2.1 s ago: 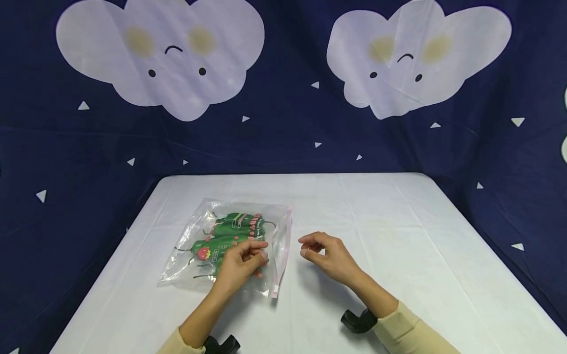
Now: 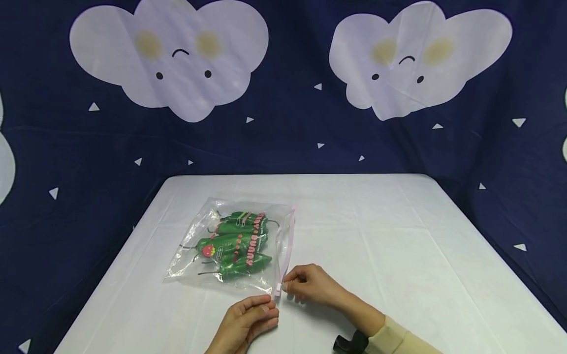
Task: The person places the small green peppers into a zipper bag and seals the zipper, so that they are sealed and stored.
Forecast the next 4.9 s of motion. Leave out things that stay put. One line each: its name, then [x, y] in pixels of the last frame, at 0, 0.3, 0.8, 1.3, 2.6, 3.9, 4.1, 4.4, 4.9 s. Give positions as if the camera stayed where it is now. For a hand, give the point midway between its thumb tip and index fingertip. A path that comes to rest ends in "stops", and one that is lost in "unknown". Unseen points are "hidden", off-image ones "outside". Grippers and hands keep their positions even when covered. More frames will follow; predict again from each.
left hand: [272, 303] [272, 303] [276, 297] [279, 291] [280, 286] [281, 292] [282, 292] [283, 288] [282, 284]
right hand: [284, 288] [280, 291] [280, 288] [281, 289] [281, 267] [287, 240] [287, 231] [284, 219] [281, 205]

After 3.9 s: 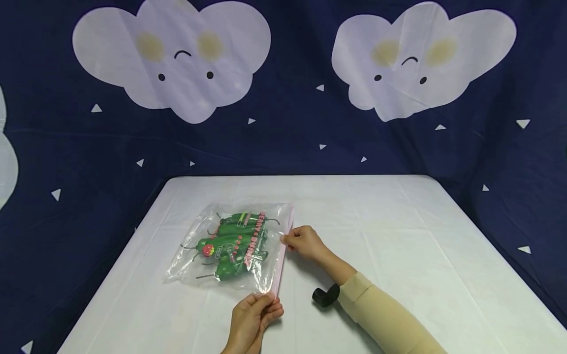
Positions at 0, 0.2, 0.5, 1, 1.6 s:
right hand: [286, 244] [287, 234] [284, 222] [283, 207] unknown

